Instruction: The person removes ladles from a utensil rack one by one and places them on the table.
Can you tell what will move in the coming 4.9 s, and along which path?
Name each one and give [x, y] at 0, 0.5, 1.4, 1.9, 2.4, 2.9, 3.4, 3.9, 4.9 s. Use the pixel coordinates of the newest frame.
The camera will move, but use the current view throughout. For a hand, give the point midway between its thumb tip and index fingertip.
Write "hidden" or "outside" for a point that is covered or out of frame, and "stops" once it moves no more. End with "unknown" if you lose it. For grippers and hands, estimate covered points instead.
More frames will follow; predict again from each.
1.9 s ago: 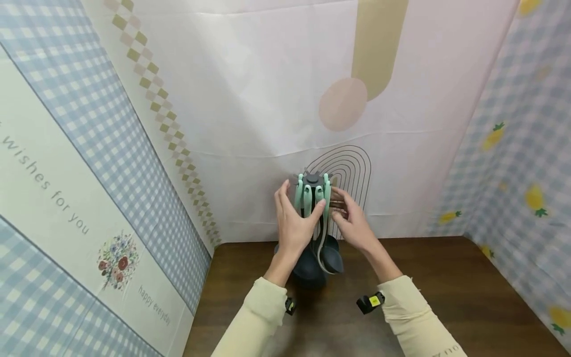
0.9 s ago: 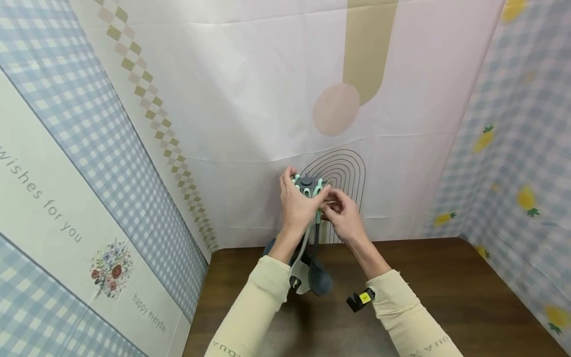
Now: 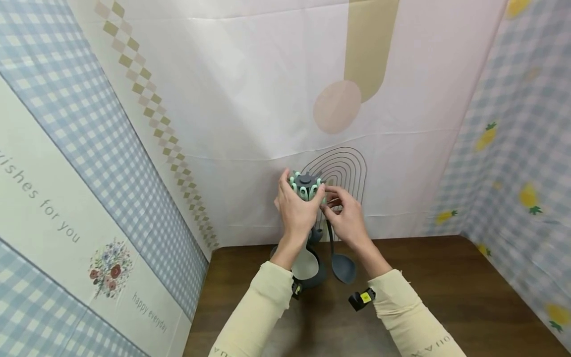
grey ladle with mint handle: [331, 235] [340, 231] [360, 235] [383, 244] [403, 255] [416, 267] [427, 284] [445, 303] [451, 326]
right hand: [324, 196] [332, 192] [357, 194] [380, 200] [400, 210] [412, 221] [421, 237] [432, 257] [435, 285]

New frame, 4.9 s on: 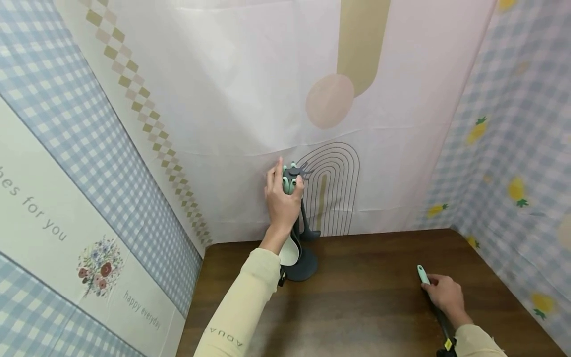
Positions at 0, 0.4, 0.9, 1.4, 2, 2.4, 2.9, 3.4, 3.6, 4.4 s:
right hand: [426, 278] [422, 283] [423, 283] [424, 283] [419, 269] [407, 254] [394, 243] [374, 235] [361, 232] [339, 226]

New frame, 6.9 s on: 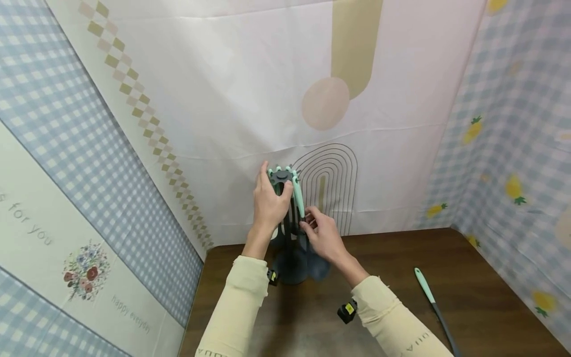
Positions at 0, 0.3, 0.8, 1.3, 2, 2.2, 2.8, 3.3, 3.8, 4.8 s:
grey ladle with mint handle: [305, 229] [311, 227] [318, 228] [338, 231] [369, 240] [376, 246] [389, 270] [396, 289] [404, 301] [409, 312]
right hand: [302, 219] [307, 218] [312, 220] [333, 221] [365, 227] [373, 232] [386, 252] [391, 268] [399, 289] [408, 301]

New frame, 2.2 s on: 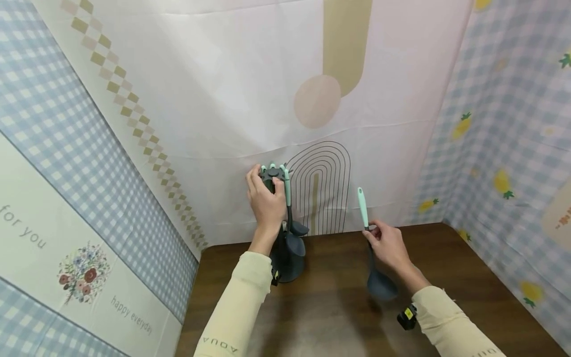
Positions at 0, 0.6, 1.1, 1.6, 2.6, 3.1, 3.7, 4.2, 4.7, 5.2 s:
grey ladle with mint handle: [368, 242] [382, 265] [389, 284] [396, 296] [402, 307] stops
grey ladle with mint handle: [290, 213] [290, 213] [290, 213] [290, 213] [290, 213] [290, 213] [290, 213] [289, 218] [279, 220] [280, 222]
right hand: [366, 228] [380, 248] [385, 264] [392, 285] [401, 296] [386, 268] [373, 238] [347, 226] [318, 217] [286, 211]

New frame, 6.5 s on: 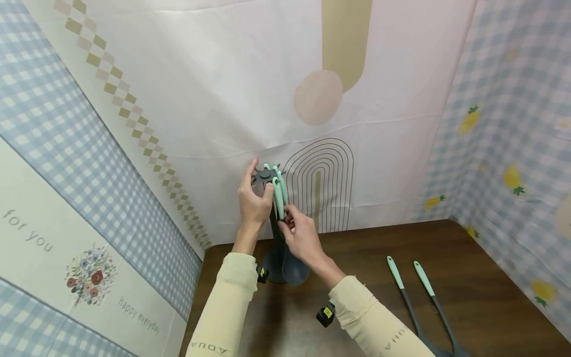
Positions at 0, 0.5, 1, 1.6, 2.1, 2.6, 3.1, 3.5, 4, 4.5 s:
grey ladle with mint handle: [285, 230] [289, 232] [294, 232] [311, 233] [337, 238] [355, 250] [366, 265] [373, 281] [377, 294] [377, 300]
right hand: [281, 216] [286, 218] [290, 218] [308, 218] [334, 222] [352, 230] [363, 244] [369, 266] [373, 278] [372, 280]

